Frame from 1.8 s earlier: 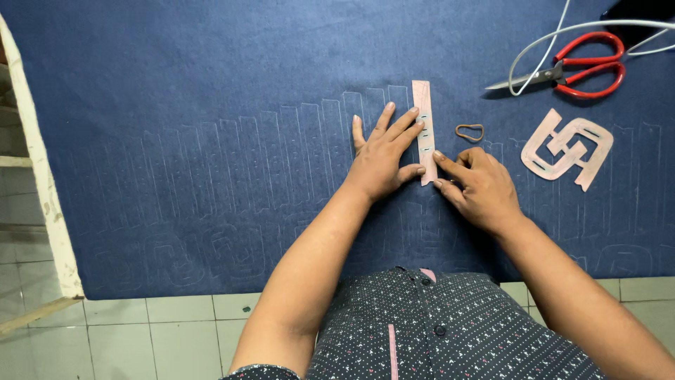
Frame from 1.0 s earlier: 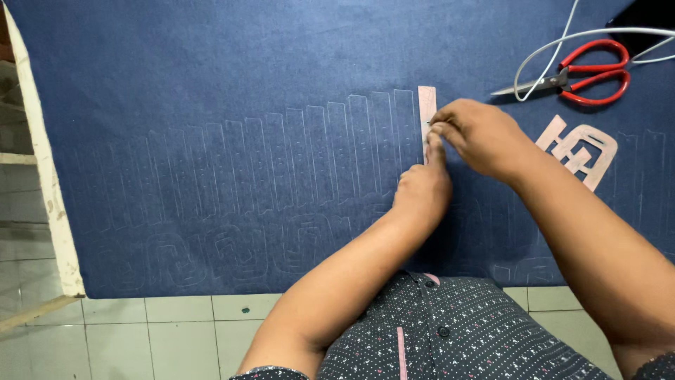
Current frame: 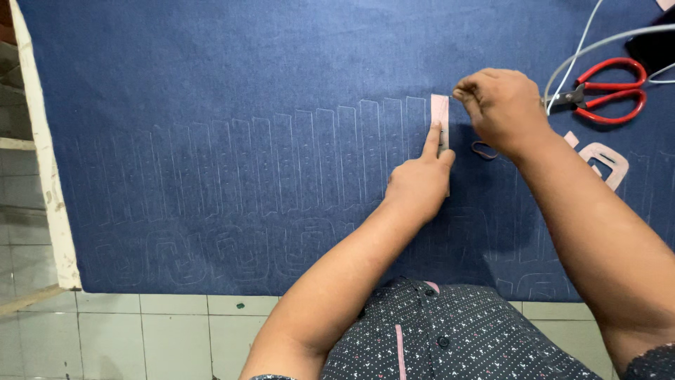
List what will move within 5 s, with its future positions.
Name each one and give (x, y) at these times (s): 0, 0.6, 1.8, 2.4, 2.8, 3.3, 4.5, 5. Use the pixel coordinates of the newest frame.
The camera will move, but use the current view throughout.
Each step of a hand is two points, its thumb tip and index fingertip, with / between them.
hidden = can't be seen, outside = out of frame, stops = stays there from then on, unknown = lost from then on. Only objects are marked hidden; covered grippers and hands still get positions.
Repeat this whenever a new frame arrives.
pink slotted strip template: (443, 144) (442, 145) (440, 147) (439, 147) (439, 147) (439, 146) (434, 145) (457, 144)
thin metal marking pen: (460, 93) (462, 198) (447, 164) (462, 171) (458, 163) (462, 148) hidden (473, 189)
brown rubber band: (484, 150) (484, 150) (484, 150) (484, 150) (484, 150) hidden (478, 145) (505, 151)
left hand: (441, 180)/(445, 160) (432, 171)/(437, 147) (430, 141)/(434, 141) (431, 173)/(434, 139) (431, 172)/(430, 144) (429, 172)/(430, 146) (429, 179)/(429, 143) (448, 179)/(450, 137)
right hand: (454, 95)/(458, 92) (461, 209)/(463, 201) (446, 171)/(444, 166) (462, 174)/(462, 169) (457, 163)/(458, 159) (460, 149)/(459, 145) (476, 170)/(472, 147) (462, 194)/(466, 163)

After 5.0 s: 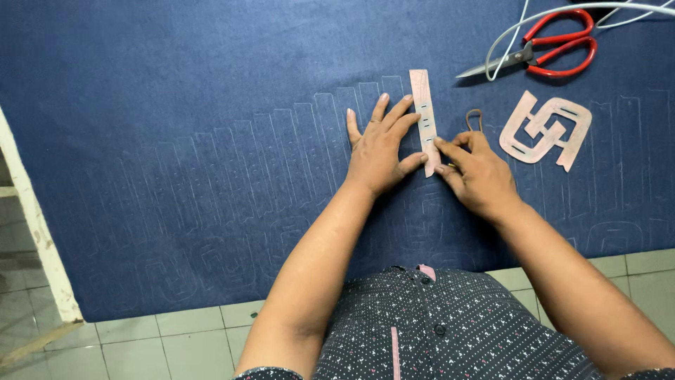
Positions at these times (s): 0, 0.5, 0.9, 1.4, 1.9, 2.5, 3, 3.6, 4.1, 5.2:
thin metal marking pen: (449, 165) (448, 166) (450, 165) (450, 165) (450, 167) (451, 170) (452, 169) (456, 114) (431, 111) (459, 166)
left hand: (423, 159)/(418, 117) (422, 157)/(419, 114) (424, 167)/(419, 115) (423, 166)/(419, 115) (424, 166)/(421, 114) (423, 166)/(421, 113) (424, 166)/(421, 116) (440, 156)/(429, 135) (445, 156)/(436, 144) (426, 159)/(429, 133)
right hand: (440, 172)/(439, 141) (441, 174)/(435, 141) (441, 174)/(437, 139) (442, 173)/(439, 139) (465, 161)/(459, 143) (445, 173)/(439, 154) (445, 175)/(438, 155) (452, 121)/(453, 114) (428, 117)/(428, 112) (453, 164)/(456, 158)

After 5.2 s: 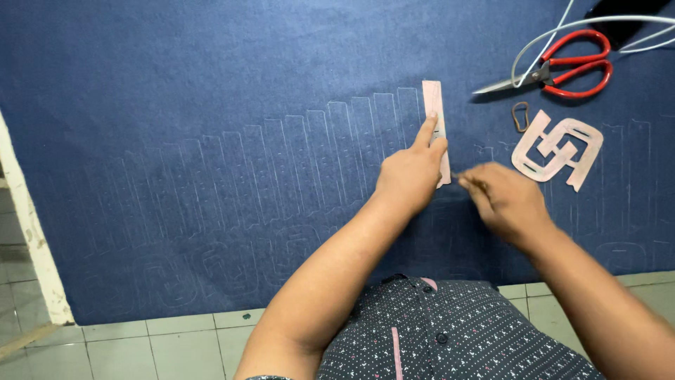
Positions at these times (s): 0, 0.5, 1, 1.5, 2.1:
thin metal marking pen: (467, 179) (464, 187) (450, 201) (448, 169) (449, 158)
left hand: (434, 170)/(437, 144) (431, 172)/(438, 123) (431, 166)/(435, 131) (428, 135)/(432, 137) (433, 165)/(428, 135)
right hand: (462, 178)/(464, 172) (459, 193)/(462, 187) (447, 206)/(447, 198) (444, 172)/(443, 165) (450, 159)/(452, 155)

